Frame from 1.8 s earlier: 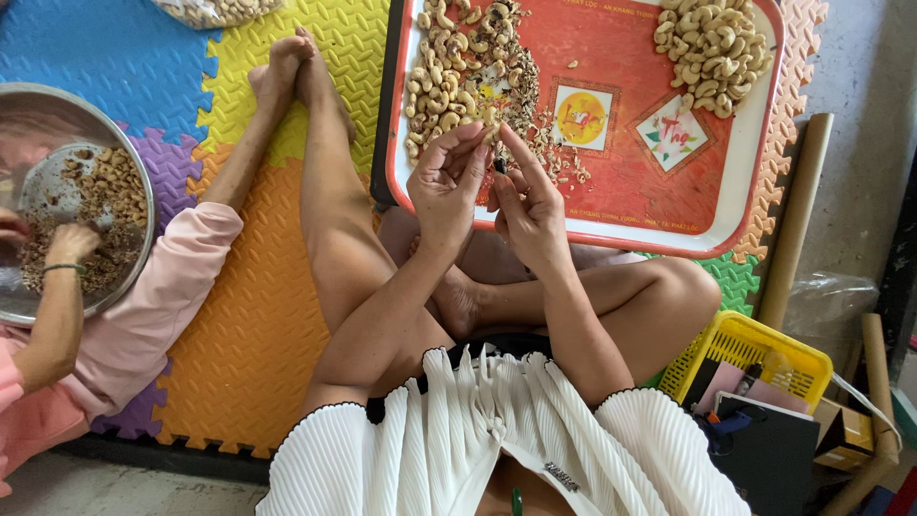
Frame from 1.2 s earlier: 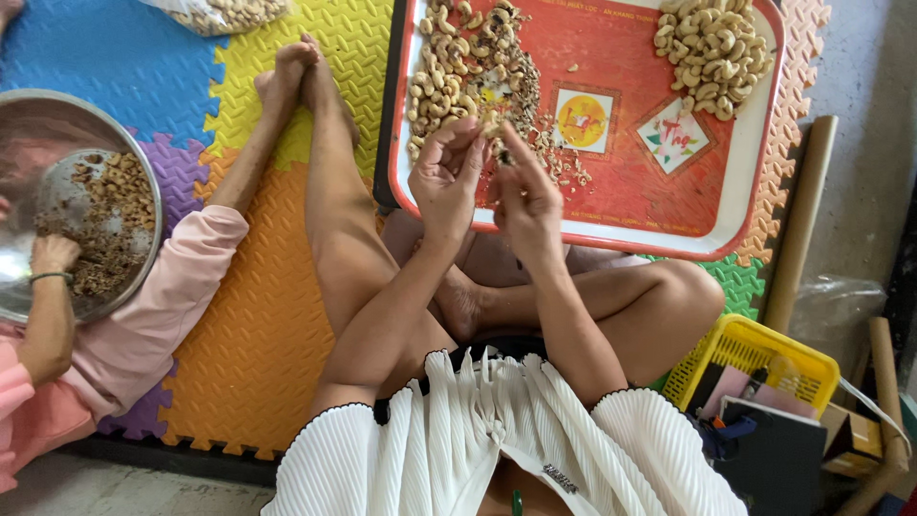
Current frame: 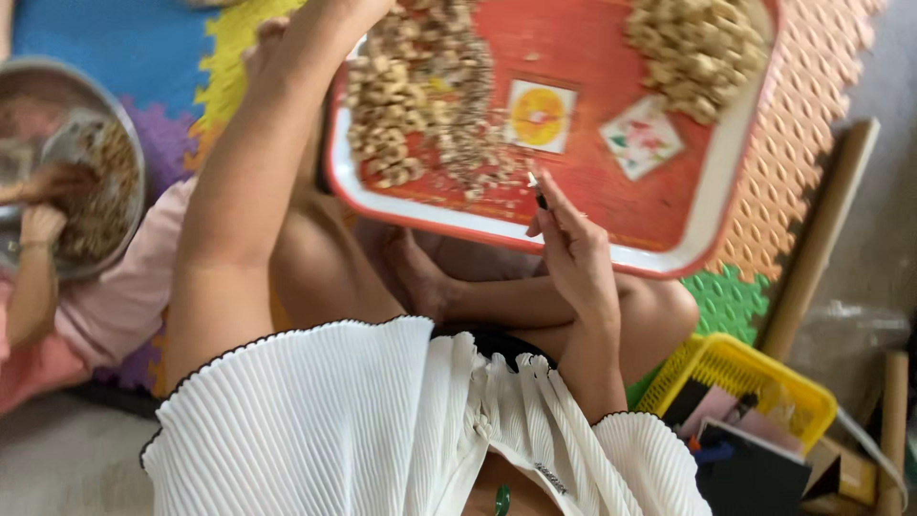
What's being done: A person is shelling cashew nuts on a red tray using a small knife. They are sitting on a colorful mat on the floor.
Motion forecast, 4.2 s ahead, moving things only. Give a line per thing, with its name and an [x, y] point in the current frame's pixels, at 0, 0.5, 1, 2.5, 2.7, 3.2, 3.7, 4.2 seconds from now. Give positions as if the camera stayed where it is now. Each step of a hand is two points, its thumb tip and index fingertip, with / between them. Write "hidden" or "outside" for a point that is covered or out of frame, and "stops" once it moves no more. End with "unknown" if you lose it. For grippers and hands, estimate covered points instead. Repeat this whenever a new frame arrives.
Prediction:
small black-handled knife: [540, 199] [494, 212] [493, 209] [460, 199] [456, 197] [453, 191] [459, 192] [459, 186]
right hand: [543, 221]/[544, 176] [494, 232]/[498, 189] [495, 231]/[497, 189] [466, 211]/[459, 170] [464, 211]/[451, 174] [456, 201]/[444, 168] [466, 207]/[464, 163] [463, 200]/[453, 166]

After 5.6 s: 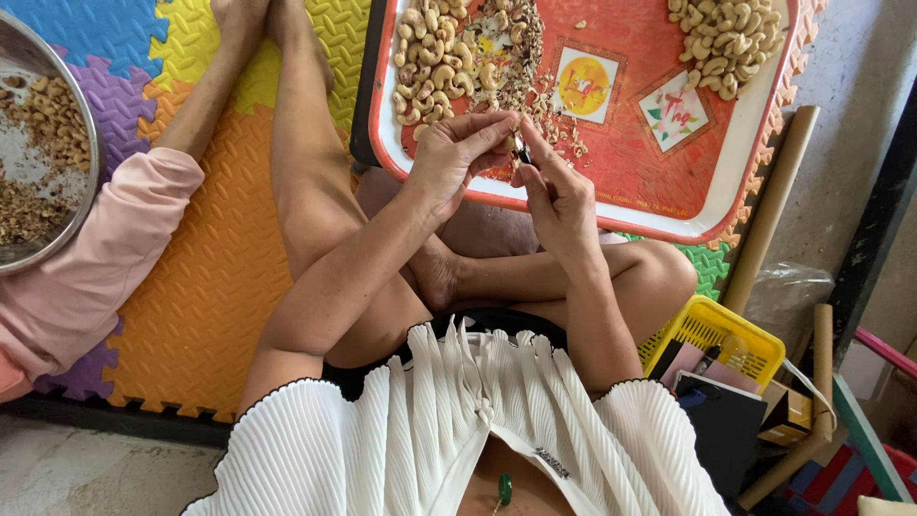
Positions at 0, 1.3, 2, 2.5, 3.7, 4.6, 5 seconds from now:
small black-handled knife: [523, 156] [537, 152] [548, 158] [526, 157] [523, 144] stops
left hand: [509, 132]/[511, 123] [508, 129]/[510, 119] [508, 124]/[514, 111] [503, 130]/[503, 107] stops
right hand: [527, 172]/[525, 127] [540, 167]/[537, 124] [548, 181]/[551, 131] [530, 172]/[542, 120] [525, 160]/[524, 122] [519, 164]/[530, 112] [518, 165]/[533, 112]

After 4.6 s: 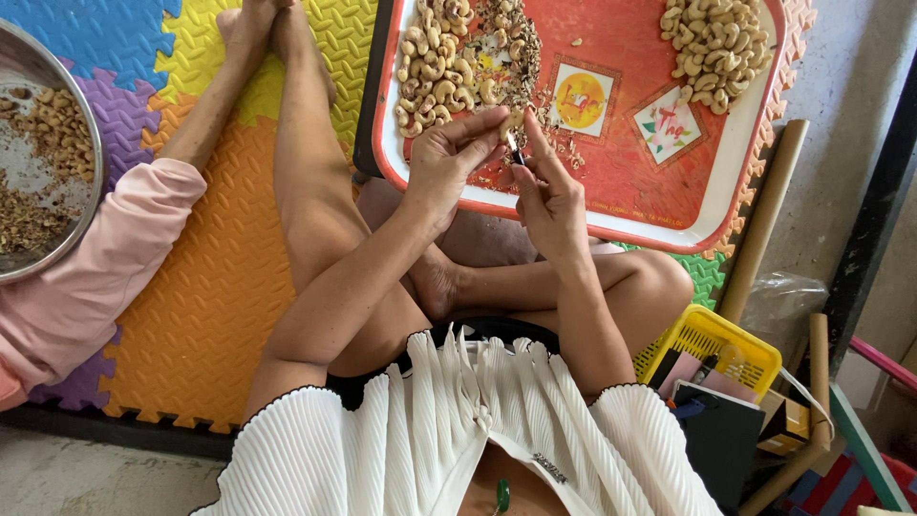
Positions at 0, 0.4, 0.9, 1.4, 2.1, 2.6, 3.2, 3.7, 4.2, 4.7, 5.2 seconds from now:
small black-handled knife: [517, 156] [519, 157] [522, 155] [518, 153] [520, 152] [526, 160] [617, 211] [568, 16] [581, 63] [594, 113] [613, 147]
cashew nut: hidden hidden hidden hidden hidden hidden hidden hidden hidden [550, 117] [569, 140]
left hand: [502, 143]/[504, 116] [505, 144]/[507, 120] [506, 138]/[505, 120] [510, 141]/[508, 118] [510, 140]/[509, 119] [517, 137]/[512, 116] [684, 14]/[702, 0] [373, 368]/[372, 366] [357, 312]/[347, 293] [330, 344]/[329, 346] [565, 161]/[561, 143]
right hand: [520, 174]/[531, 123] [519, 174]/[533, 123] [525, 171]/[530, 127] [521, 168]/[518, 127] [519, 171]/[529, 127] [532, 173]/[536, 130] [600, 220]/[606, 183] [564, 24]/[566, 31] outside [554, 126]/[562, 124] [576, 159]/[578, 145]

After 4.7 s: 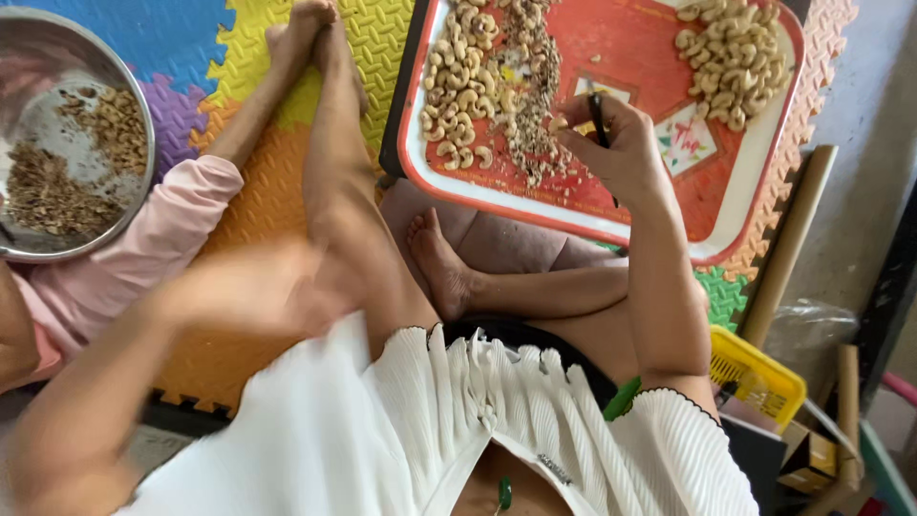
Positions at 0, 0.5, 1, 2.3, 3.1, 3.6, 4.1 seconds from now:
small black-handled knife: [599, 122] [617, 154] [559, 167] [560, 167] [556, 159] [555, 153] [565, 144]
cashew nut: [557, 125] [575, 147] [557, 134] [557, 137] [556, 133] stops
left hand: [338, 325]/[337, 328] [571, 167]/[568, 151] [543, 144]/[551, 123] [541, 149]/[553, 131] [547, 143]/[550, 127] [541, 143]/[547, 126] [538, 139]/[548, 121]
right hand: [560, 133]/[568, 131] [582, 165]/[584, 152] [563, 182]/[573, 139] [563, 180]/[576, 138] [560, 175]/[575, 134] [558, 171]/[573, 130] [568, 161]/[571, 128]

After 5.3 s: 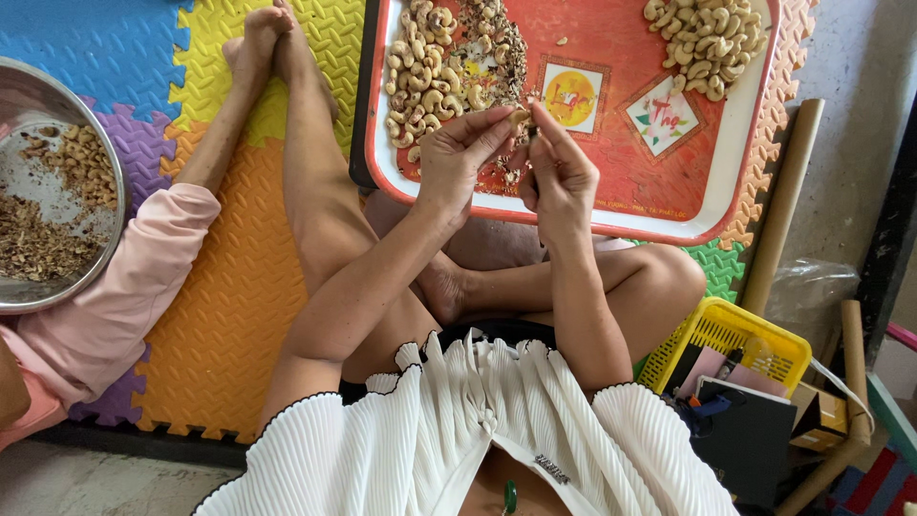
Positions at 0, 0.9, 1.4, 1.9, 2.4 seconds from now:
left hand: [509, 130]/[508, 114] [512, 131]/[510, 116] [507, 132]/[506, 115] [502, 127]/[496, 100] [494, 126]/[502, 111]
right hand: [539, 150]/[539, 113] [521, 156]/[533, 113] [520, 154]/[530, 115] [529, 142]/[551, 92] [522, 156]/[523, 114]

